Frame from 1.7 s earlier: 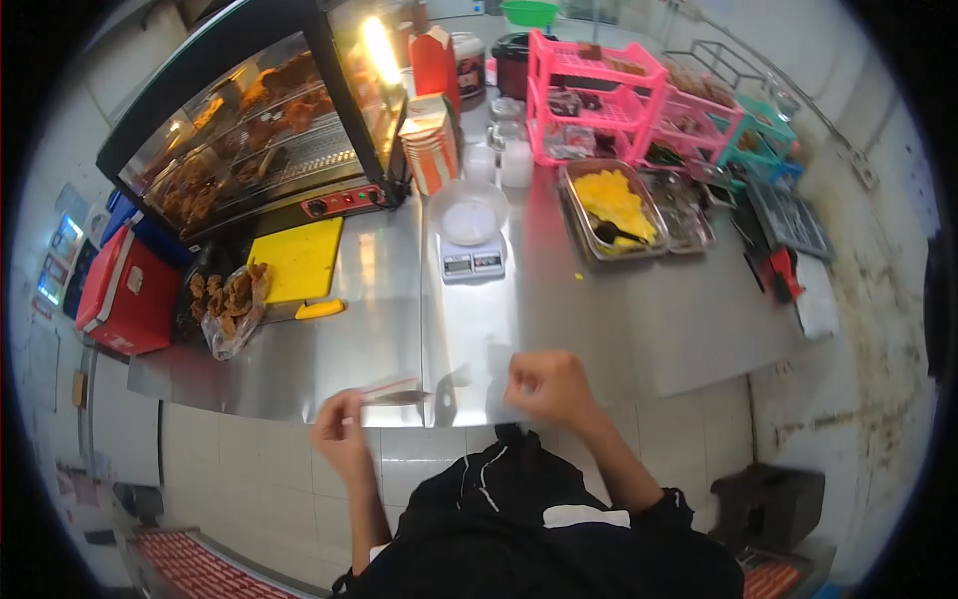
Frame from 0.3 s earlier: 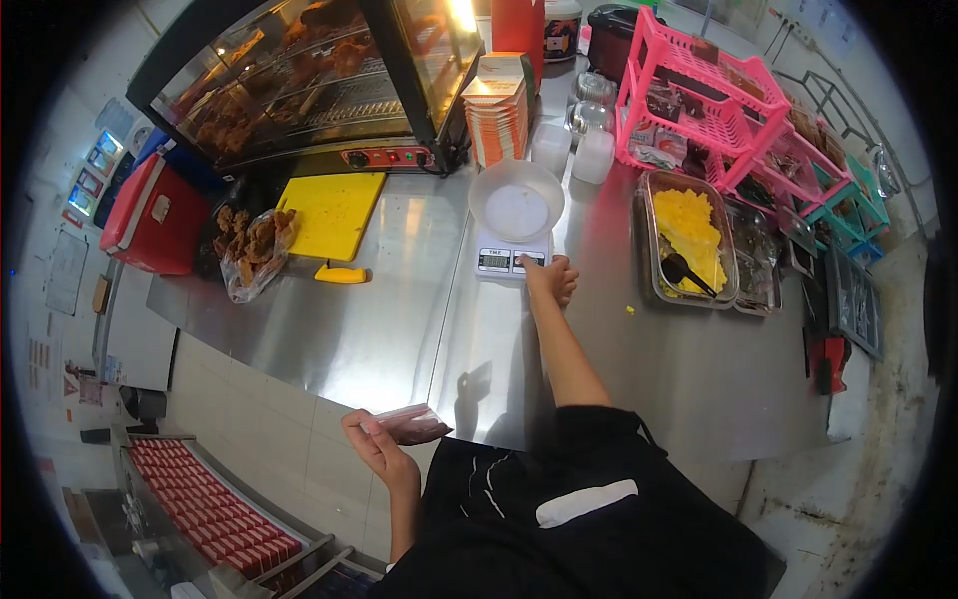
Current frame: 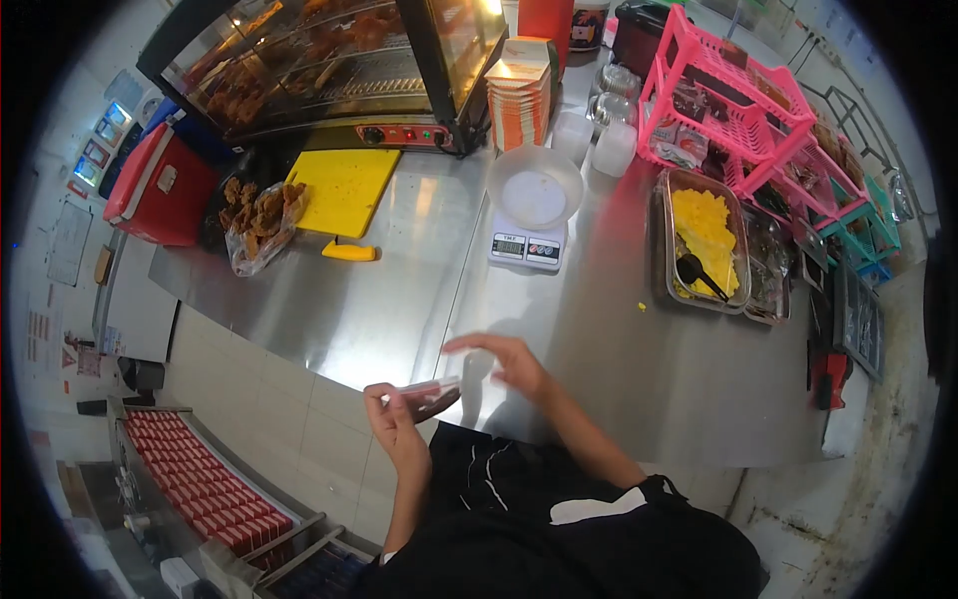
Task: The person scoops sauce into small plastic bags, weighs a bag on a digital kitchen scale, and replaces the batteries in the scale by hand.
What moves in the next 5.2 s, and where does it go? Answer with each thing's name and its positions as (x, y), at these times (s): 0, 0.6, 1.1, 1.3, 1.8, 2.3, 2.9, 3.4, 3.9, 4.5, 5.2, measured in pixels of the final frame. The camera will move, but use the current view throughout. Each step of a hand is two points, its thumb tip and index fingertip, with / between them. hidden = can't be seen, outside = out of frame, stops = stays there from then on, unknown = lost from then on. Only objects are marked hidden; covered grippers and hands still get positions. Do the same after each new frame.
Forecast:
small plastic bag of brown sauce: (428, 400) (558, 214) (536, 186) (534, 187) (557, 199) (574, 289) stops
white digital kitchen scale: (528, 235) (528, 235) (528, 235) (528, 235) (528, 235) (528, 235) (528, 235) (535, 224) (514, 261) (310, 454) (294, 588)
clear round plastic bowl: (534, 189) (534, 189) (534, 189) (534, 189) (534, 189) (534, 189) (616, 223) stops
left hand: (393, 394)/(397, 393) (442, 397)/(424, 377) (450, 409)/(426, 382) unknown
right hand: (484, 376)/(453, 349) (575, 197)/(565, 200) (554, 155)/(546, 168) (553, 152)/(545, 166) (562, 159)/(554, 176) (570, 258)/(580, 261) (638, 249)/(635, 252) (557, 247)/(579, 233) (569, 250)/(535, 246) (343, 438)/(328, 426) outside

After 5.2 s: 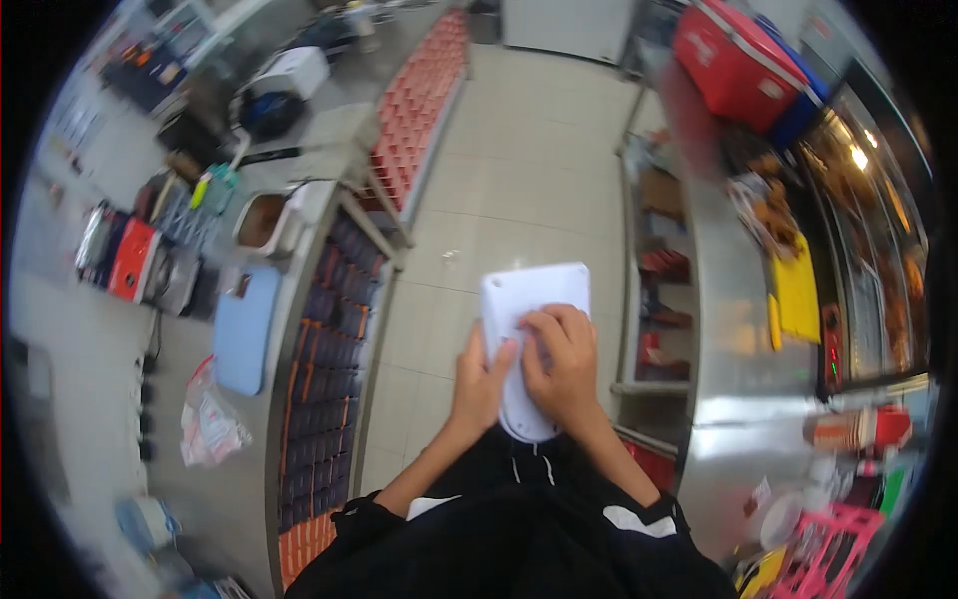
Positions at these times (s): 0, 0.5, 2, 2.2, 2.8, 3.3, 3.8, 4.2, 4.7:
white digital kitchen scale: (534, 332) (454, 327) (305, 90) (299, 83) (287, 87) (285, 102) (291, 96) (297, 90) (300, 91)
left hand: (501, 337)/(498, 315) (430, 320)/(425, 322) (291, 84)/(277, 99) (292, 75)/(275, 91) (283, 75)/(269, 87) (280, 90)/(270, 100) (286, 85)/(280, 93) (291, 78)/(284, 87) (293, 80)/(284, 89)
right hand: (529, 341)/(522, 326) (439, 311)/(438, 303) (306, 101)/(303, 99) (293, 55)/(286, 54) (304, 69)/(295, 69) (301, 84)/(291, 84) stops

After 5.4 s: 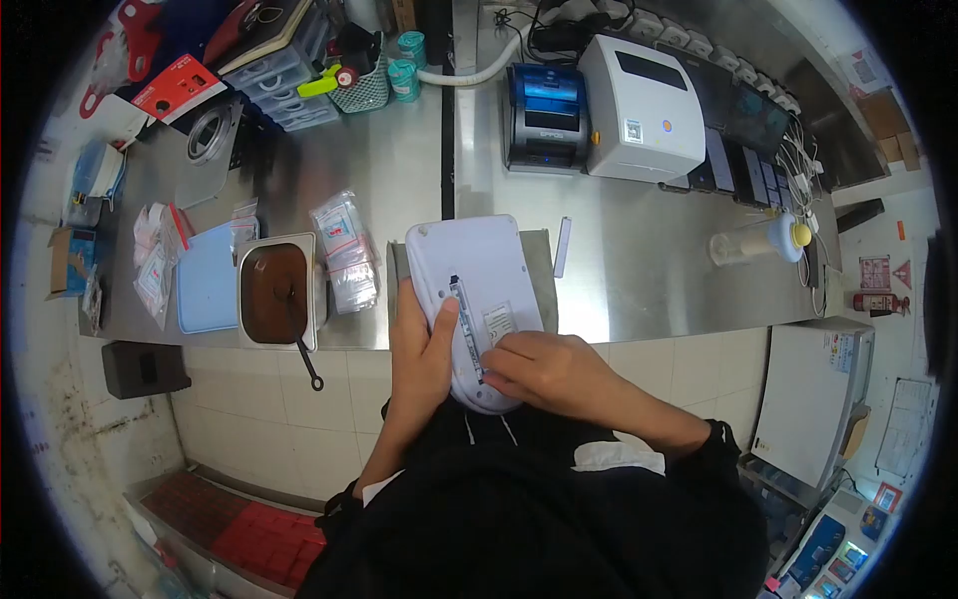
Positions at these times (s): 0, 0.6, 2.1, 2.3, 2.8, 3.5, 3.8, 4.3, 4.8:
white digital kitchen scale: (473, 304) (491, 304) (484, 296) (485, 297) (477, 293) (486, 293) (487, 292) (445, 296) (386, 290)
pair of silver-blue batteries: (469, 332) (483, 327) (487, 344) (484, 337) (483, 333) (493, 345) (493, 346) (512, 297) hidden
left hand: (448, 296)/(440, 284) (471, 295)/(455, 282) (459, 306)/(440, 281) (463, 310)/(445, 285) (457, 298)/(440, 279) (471, 295)/(455, 276) (465, 291)/(452, 277) (410, 298)/(400, 276) (351, 301)/(339, 284)
right hand: (499, 380)/(499, 365) (514, 384)/(500, 372) (487, 358)/(483, 326) (496, 351)/(487, 316) (481, 352)/(477, 311) (500, 326)/(489, 296) (502, 355)/(487, 316) (492, 306)/(492, 299) (523, 202)/(520, 192)

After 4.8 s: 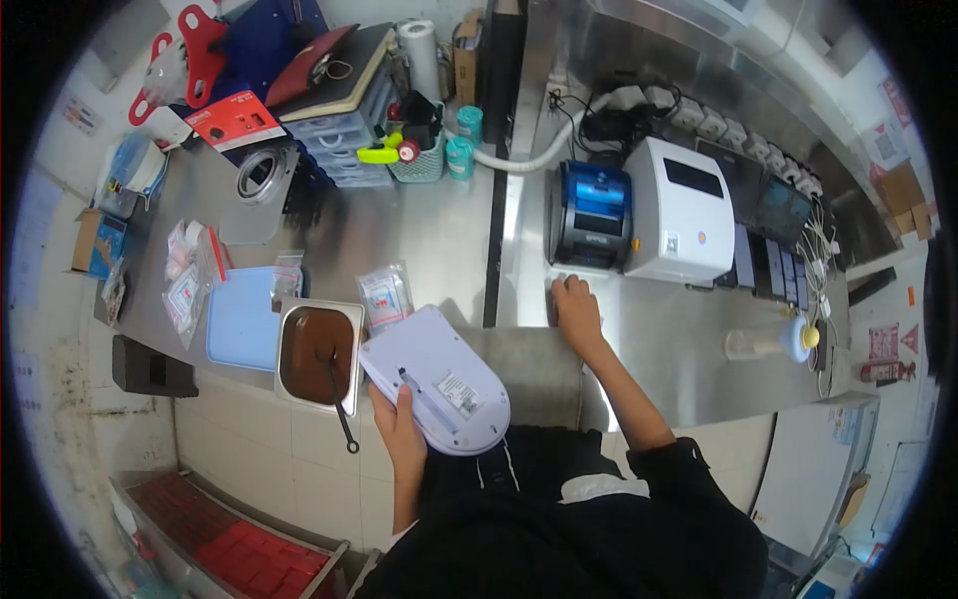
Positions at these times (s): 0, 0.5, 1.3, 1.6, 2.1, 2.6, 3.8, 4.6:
white digital kitchen scale: (436, 380) (445, 351) (450, 335) hidden hidden hidden hidden hidden
left hand: (403, 387)/(390, 367) (414, 357)/(402, 341) (417, 341)/(412, 328) unknown
right hand: (561, 300)/(560, 289) (514, 228)/(505, 217) (402, 3)/(403, 19) (409, 24)/(410, 27) (413, 27)/(401, 24) (408, 29)/(409, 31) (416, 55)/(423, 57) (419, 53)/(428, 56)

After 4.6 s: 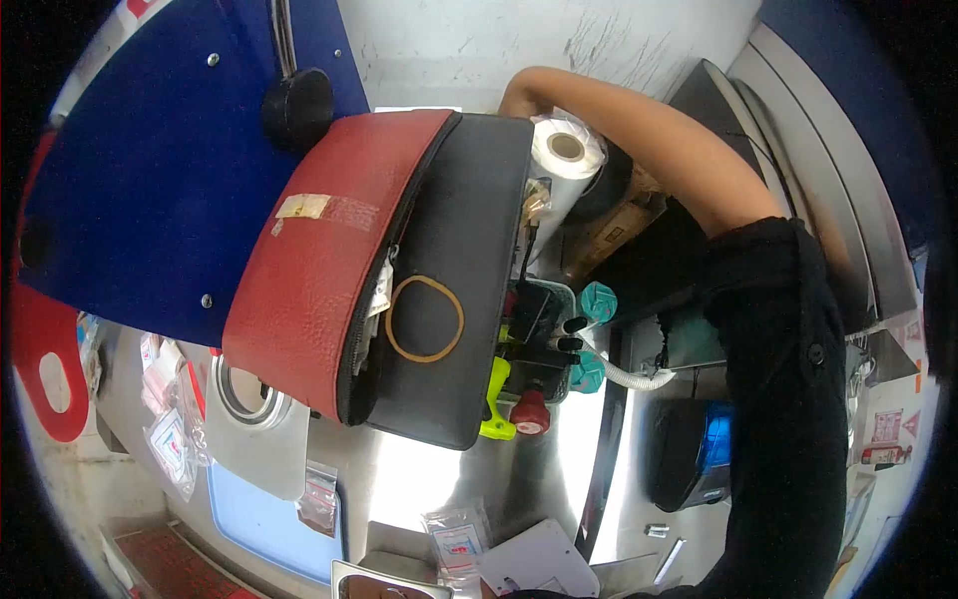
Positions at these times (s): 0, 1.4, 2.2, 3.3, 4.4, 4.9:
white digital kitchen scale: hidden (541, 577) (563, 595) outside outside outside
shrink-wrapped pack of batteries: hidden (873, 227) outside (650, 598) stops

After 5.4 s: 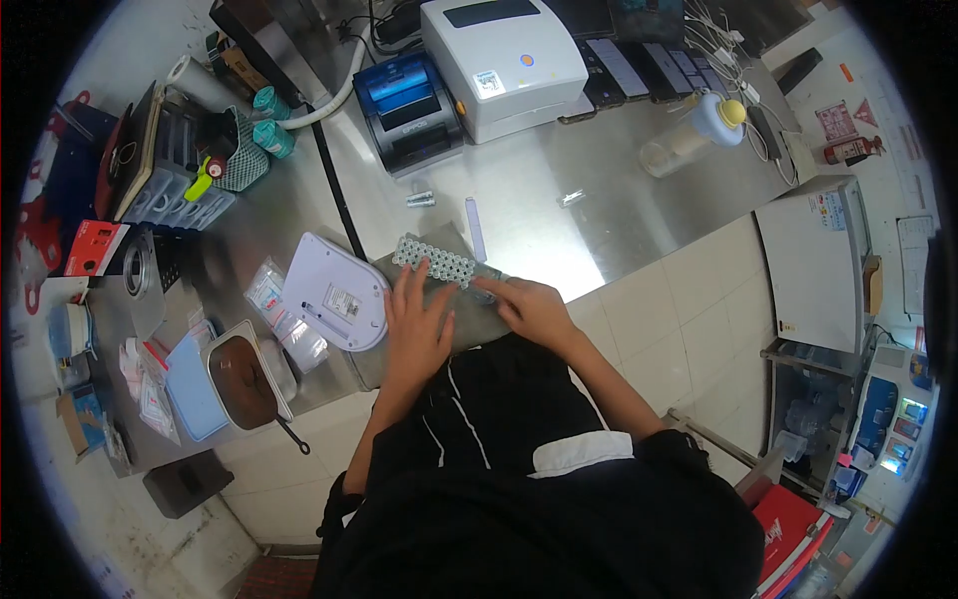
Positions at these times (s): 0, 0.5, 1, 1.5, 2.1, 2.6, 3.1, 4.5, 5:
pair of silver-blue batteries: hidden hidden (486, 279) (488, 284) (491, 292) (454, 316) (406, 361) (427, 341) (462, 328)
left hand: (448, 316)/(447, 279) (451, 316)/(448, 274) (453, 321)/(450, 280) (455, 322)/(451, 279) (462, 310)/(454, 278) (418, 289)/(437, 309) (360, 297)/(404, 332) (412, 309)/(424, 293) (469, 336)/(459, 309)
right hand: (502, 302)/(480, 279) (498, 300)/(481, 283) (511, 299)/(494, 286) (483, 305)/(480, 292) (494, 295)/(505, 260) (433, 315)/(444, 304) (393, 379)/(405, 347) (438, 328)/(435, 330) (489, 315)/(486, 327)

